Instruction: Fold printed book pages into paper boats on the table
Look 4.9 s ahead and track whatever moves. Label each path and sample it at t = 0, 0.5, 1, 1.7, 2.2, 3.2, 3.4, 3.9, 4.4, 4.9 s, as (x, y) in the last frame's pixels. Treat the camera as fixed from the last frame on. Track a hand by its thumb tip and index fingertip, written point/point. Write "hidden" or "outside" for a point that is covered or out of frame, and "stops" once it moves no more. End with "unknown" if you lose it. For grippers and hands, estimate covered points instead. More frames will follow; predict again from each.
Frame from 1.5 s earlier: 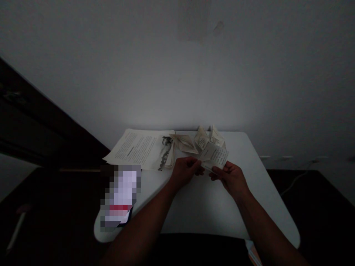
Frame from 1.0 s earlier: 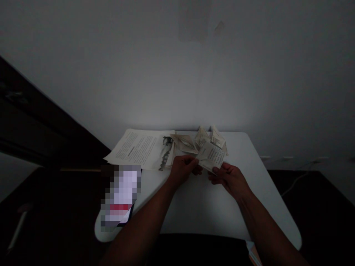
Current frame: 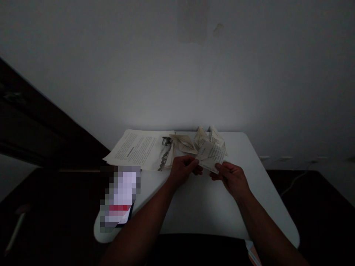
partly folded printed book page: (211, 157) (212, 158) (212, 159) (214, 162) (212, 162) (201, 178) (199, 178) (196, 179) stops
left hand: (200, 160)/(200, 166) (201, 161)/(200, 166) (201, 161)/(200, 167) (202, 164)/(200, 171) (201, 164)/(198, 170) (189, 179)/(188, 186) (189, 178)/(188, 187) (190, 176)/(189, 186) (189, 175)/(186, 178) (189, 177)/(188, 178)
right hand: (217, 166)/(216, 169) (220, 165)/(219, 170) (222, 165)/(220, 170) (224, 163)/(221, 160) (226, 163)/(226, 169) (203, 191)/(203, 169) (201, 193)/(199, 174) (200, 183)/(197, 170) (198, 185)/(195, 170) (199, 187)/(198, 170)

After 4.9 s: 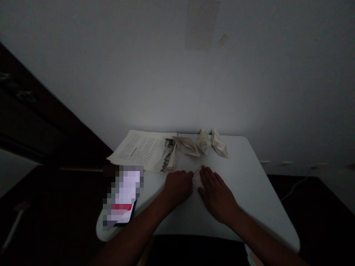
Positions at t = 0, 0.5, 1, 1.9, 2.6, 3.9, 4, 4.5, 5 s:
partly folded printed book page: (197, 180) (201, 182) (201, 187) (207, 184) (204, 183) (204, 187) (205, 187) (203, 188) (202, 192)
left hand: (191, 179)/(189, 179) (199, 186)/(201, 183) (199, 186)/(201, 183) (210, 205)/(205, 182) (208, 205)/(204, 180) (201, 182)/(195, 192) (201, 182)/(195, 191) (201, 184)/(194, 192) (201, 189)/(191, 196)
right hand: (200, 189)/(200, 172) (202, 189)/(200, 173) (201, 187)/(201, 171) (218, 176)/(211, 168) (219, 185)/(213, 179) (205, 176)/(205, 176) (205, 175)/(205, 176) (204, 176)/(200, 173) (200, 176)/(198, 178)

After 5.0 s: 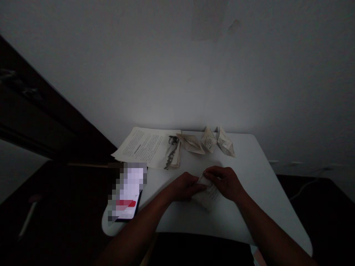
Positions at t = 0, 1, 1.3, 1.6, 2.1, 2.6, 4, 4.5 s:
left hand: (206, 189)/(196, 195) (196, 174)/(194, 176) (196, 176)/(196, 175) (201, 177)/(205, 169) (198, 177)/(204, 168) stops
right hand: (206, 175)/(203, 177) (212, 169)/(209, 166) (212, 177)/(207, 173) (212, 177)/(205, 170) (213, 177)/(206, 171) (217, 178)/(205, 170) (223, 187)/(212, 180) (228, 194)/(218, 190)

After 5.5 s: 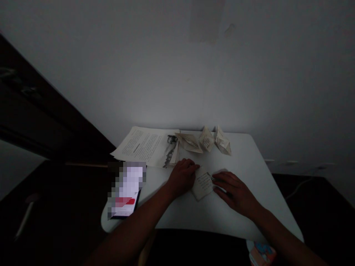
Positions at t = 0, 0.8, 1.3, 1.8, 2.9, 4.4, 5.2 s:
left hand: (194, 172)/(200, 167) (195, 187)/(198, 179) (194, 181)/(198, 174) (197, 179)/(198, 166) (198, 181)/(199, 166) (200, 184)/(203, 172) (199, 184)/(204, 172)
right hand: (217, 190)/(212, 183) (205, 194)/(202, 185) (205, 195)/(201, 187) (205, 192)/(200, 182) (202, 178)/(197, 169) (206, 188)/(202, 179) (212, 187)/(204, 178)

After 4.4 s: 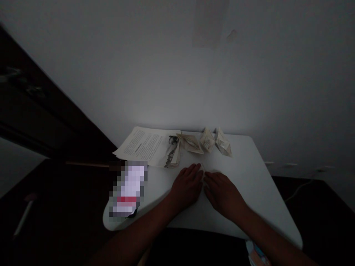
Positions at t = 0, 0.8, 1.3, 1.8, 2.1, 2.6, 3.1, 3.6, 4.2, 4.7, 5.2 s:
partly folded printed book page: (202, 180) (204, 181) (204, 181) (204, 181) (205, 181) (204, 176) (202, 174) (201, 172) (198, 172) (196, 169) (199, 180)
left hand: (201, 184)/(204, 173) (200, 184)/(204, 173) (200, 184)/(204, 173) (200, 184)/(204, 174) (200, 184)/(204, 174) (200, 190)/(206, 185) (200, 192)/(205, 186) (201, 191)/(206, 186) (201, 191)/(205, 187) (199, 192)/(204, 188) (189, 185)/(196, 179)
right hand: (207, 189)/(203, 180) (213, 187)/(205, 179) (218, 191)/(207, 177) (222, 199)/(211, 185) (225, 198)/(215, 191) (218, 188)/(209, 180) (216, 191)/(208, 182) (216, 191)/(207, 184) (211, 185)/(202, 170) (206, 176)/(196, 165) (212, 178)/(206, 170)

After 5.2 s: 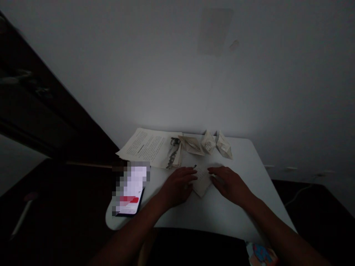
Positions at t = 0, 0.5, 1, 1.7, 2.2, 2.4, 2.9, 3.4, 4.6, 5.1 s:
left hand: (191, 186)/(198, 180) (196, 194)/(197, 187) (192, 186)/(193, 186) (188, 178)/(185, 181) (188, 176)/(185, 179) (189, 176)/(185, 179) (188, 178)/(186, 179) (188, 178)/(187, 179) (197, 178)/(187, 176) (198, 178)/(186, 176)
right hand: (214, 179)/(208, 172) (211, 192)/(207, 181) (211, 187)/(206, 183) (212, 182)/(210, 181) (210, 178)/(212, 182) (209, 177)/(213, 182) (208, 175)/(212, 181) (208, 174)/(213, 180) (206, 173)/(208, 177) (206, 173)/(209, 176)

